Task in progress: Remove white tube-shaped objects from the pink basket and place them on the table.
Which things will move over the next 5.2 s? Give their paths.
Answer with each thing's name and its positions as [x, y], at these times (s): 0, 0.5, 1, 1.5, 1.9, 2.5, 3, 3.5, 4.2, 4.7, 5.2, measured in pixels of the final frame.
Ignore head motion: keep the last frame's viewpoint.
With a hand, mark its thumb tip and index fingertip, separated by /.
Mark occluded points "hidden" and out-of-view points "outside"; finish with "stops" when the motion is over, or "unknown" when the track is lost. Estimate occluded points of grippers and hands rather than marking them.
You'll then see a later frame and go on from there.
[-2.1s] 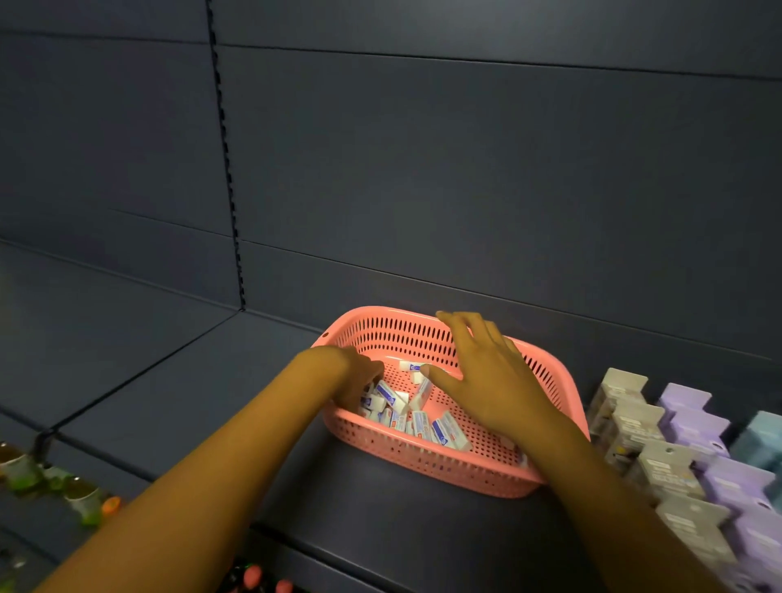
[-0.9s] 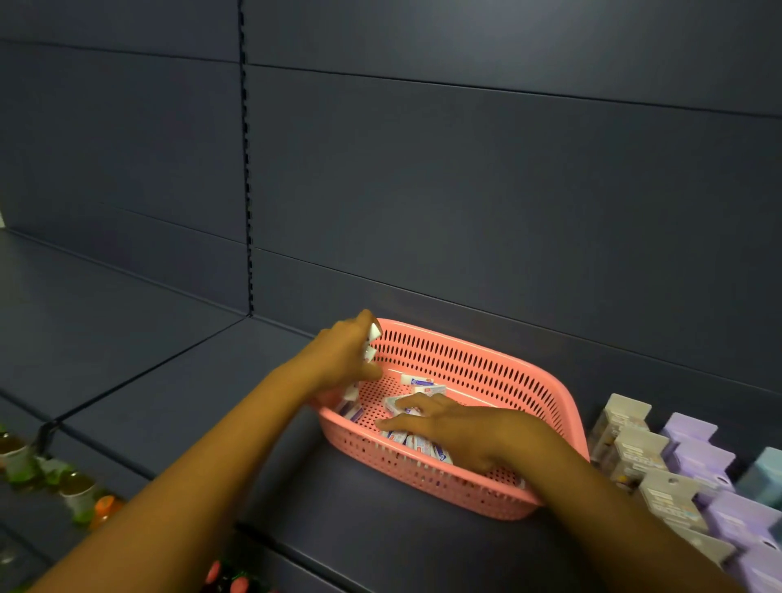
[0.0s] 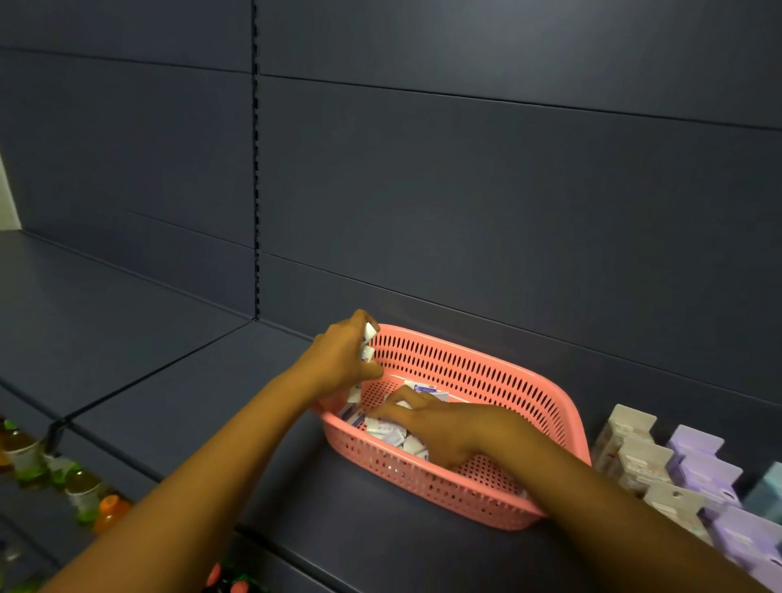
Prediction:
bunch of small white tubes: [368, 345] [361, 344] [356, 342] [367, 342] [456, 354] outside hidden hidden outside outside outside
bunch of small white tubes: [391, 432] [375, 424] [369, 413] [433, 373] [555, 379] outside hidden hidden hidden outside outside
left hand: [377, 370]/[376, 333] [371, 365]/[369, 331] [371, 367]/[366, 330] [380, 363]/[379, 330] [468, 375]/[470, 334] outside unknown
right hand: [431, 467]/[370, 409] [400, 453]/[359, 398] [378, 436]/[357, 397] [418, 392]/[426, 366] [530, 397]/[546, 371] outside unknown

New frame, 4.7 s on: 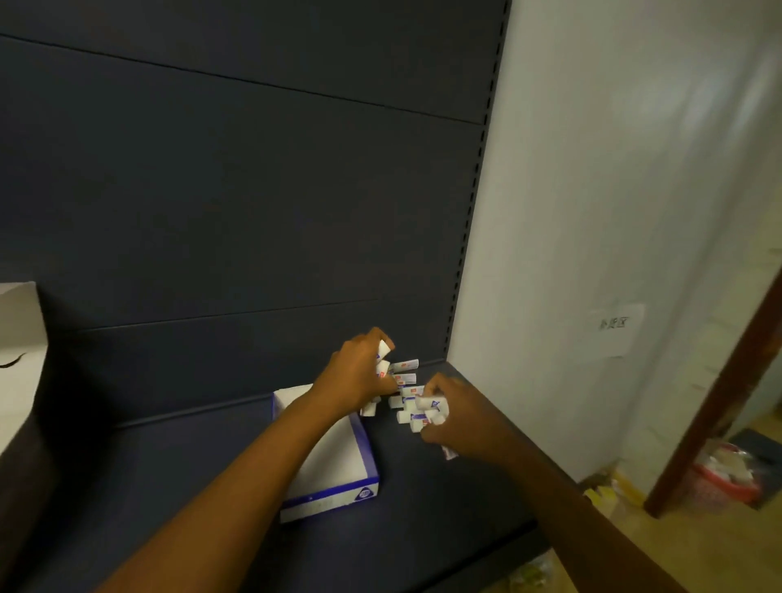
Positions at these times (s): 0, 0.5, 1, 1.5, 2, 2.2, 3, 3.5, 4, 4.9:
bunch of small white tubes: [382, 367] [390, 383] [384, 386] [377, 406] [377, 406] [377, 406] hidden hidden hidden hidden
bunch of small white tubes: [433, 412] [422, 408] [435, 416] [440, 429] [440, 429] [440, 429] hidden hidden hidden hidden
left hand: [396, 383]/[390, 344] [401, 393]/[392, 363] [392, 382]/[390, 355] [368, 388]/[360, 357] [215, 410]/[184, 354] [60, 456]/[13, 384] unknown
right hand: [421, 427]/[428, 389] [409, 421]/[416, 379] [416, 443]/[428, 377] [427, 422]/[437, 377] [283, 430]/[312, 350] [175, 460]/[215, 354] unknown

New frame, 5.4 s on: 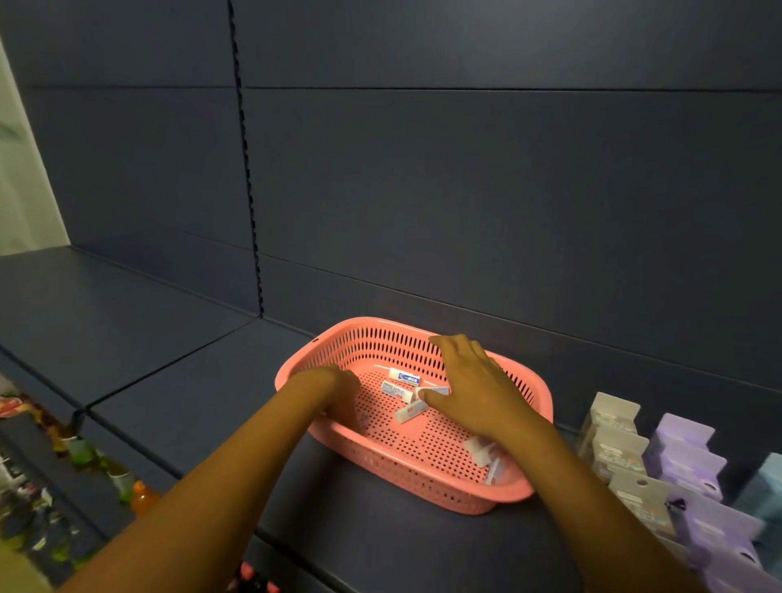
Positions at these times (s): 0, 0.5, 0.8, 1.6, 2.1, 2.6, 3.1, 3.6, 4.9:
small bunch of white tubes: hidden hidden hidden [334, 336] [331, 342] [433, 375] outside hidden hidden
small bunch of white tubes: [407, 394] [407, 394] [404, 393] [390, 382] [409, 370] [540, 396] outside hidden hidden
left hand: [356, 429]/[348, 397] [355, 430]/[357, 393] [360, 396]/[358, 368] [349, 352]/[336, 333] [345, 356]/[334, 336] [446, 396]/[440, 370] outside unknown
right hand: [416, 387]/[427, 333] [422, 393]/[424, 340] [415, 428]/[399, 360] [391, 410]/[386, 357] [401, 391]/[396, 367] [529, 428]/[540, 410] outside unknown

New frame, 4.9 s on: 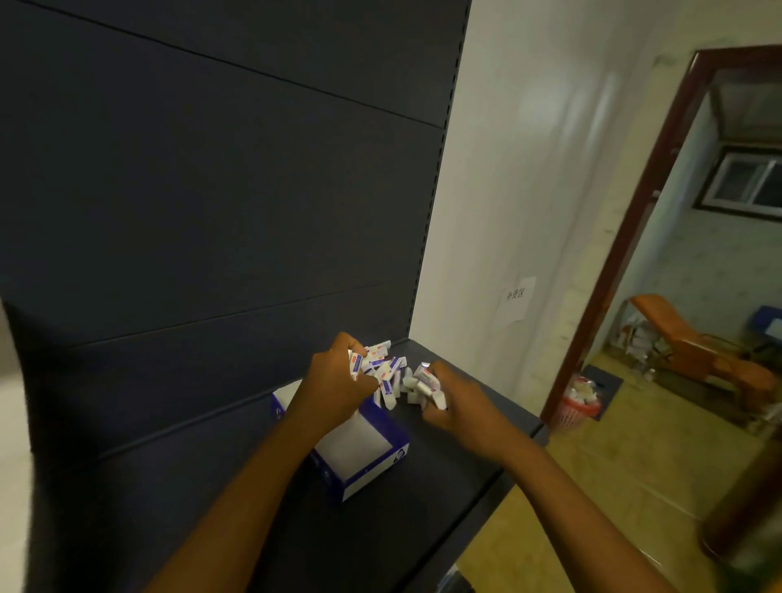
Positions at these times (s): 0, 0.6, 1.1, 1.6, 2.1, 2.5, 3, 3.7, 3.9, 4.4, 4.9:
small bunch of white tubes: [357, 363] [370, 337] [359, 332] [377, 343] [376, 351] [379, 355] hidden hidden hidden hidden hidden
small bunch of white tubes: [430, 385] [411, 360] [396, 367] [399, 372] [400, 384] [400, 384] hidden hidden hidden hidden hidden
left hand: [369, 379]/[346, 356] [384, 347]/[373, 332] [370, 336]/[359, 325] [383, 350]/[378, 331] [369, 348]/[372, 333] [367, 340]/[355, 318] [270, 375]/[223, 318] unknown
right hand: [420, 406]/[422, 377] [408, 373]/[404, 354] [401, 372]/[391, 351] [400, 384]/[394, 351] [409, 390]/[401, 361] [406, 370]/[407, 338] [317, 367]/[329, 298] unknown

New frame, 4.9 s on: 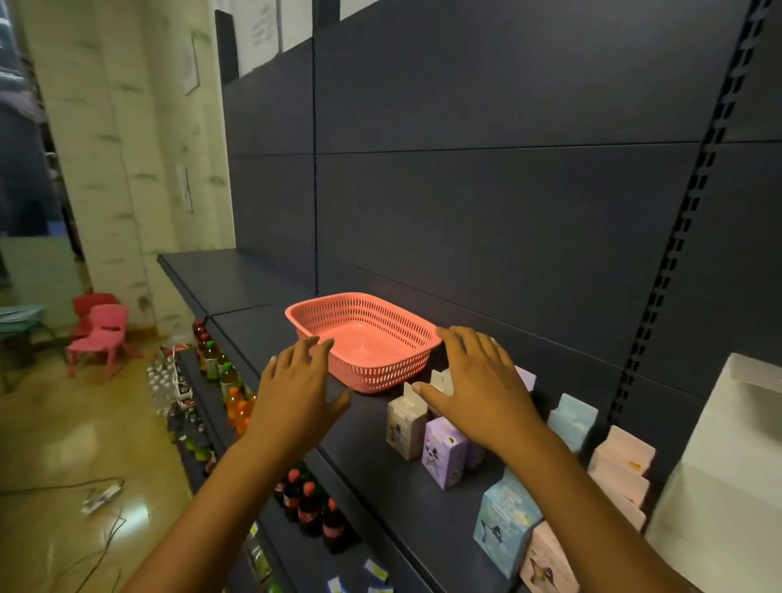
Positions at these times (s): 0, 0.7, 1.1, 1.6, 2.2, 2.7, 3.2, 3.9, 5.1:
few small white tubes: hidden [383, 361] [383, 361] [384, 363] [362, 336] [346, 315] [334, 307] [322, 299] [289, 280]
small white tube with blue label: hidden hidden hidden [390, 383] [390, 383] hidden hidden [391, 338] [345, 356]
left hand: [355, 385]/[329, 326] [340, 332]/[340, 296] [363, 331]/[367, 301] [389, 362]/[401, 345] [382, 369]/[388, 361] [352, 329]/[348, 325] [342, 319]/[344, 315] [334, 315]/[330, 308] [303, 294]/[299, 289]
right hand: [410, 376]/[439, 322] [368, 332]/[401, 293] [374, 323]/[405, 289] [389, 320]/[423, 291] [377, 340]/[394, 322] [349, 380]/[361, 372] [345, 362]/[358, 364] [355, 323]/[362, 326] [319, 349]/[331, 346]

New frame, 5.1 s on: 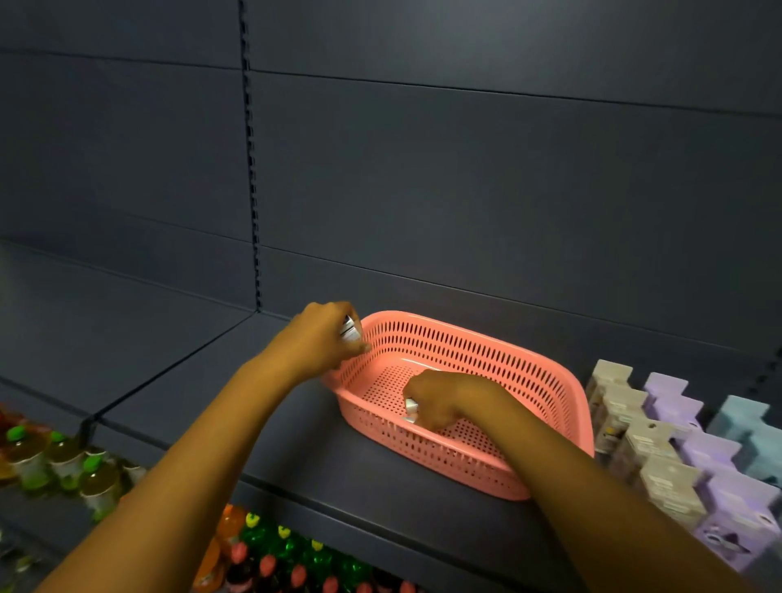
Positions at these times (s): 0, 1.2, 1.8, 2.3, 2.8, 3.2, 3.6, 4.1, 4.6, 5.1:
few small white tubes: [351, 329] outside outside outside outside outside outside outside outside outside
small white tube with blue label: [412, 410] outside outside outside outside outside outside outside outside outside
left hand: [369, 345]/[356, 336] outside outside outside outside outside outside outside outside outside
right hand: [410, 424]/[409, 408] outside outside outside outside outside outside outside outside outside

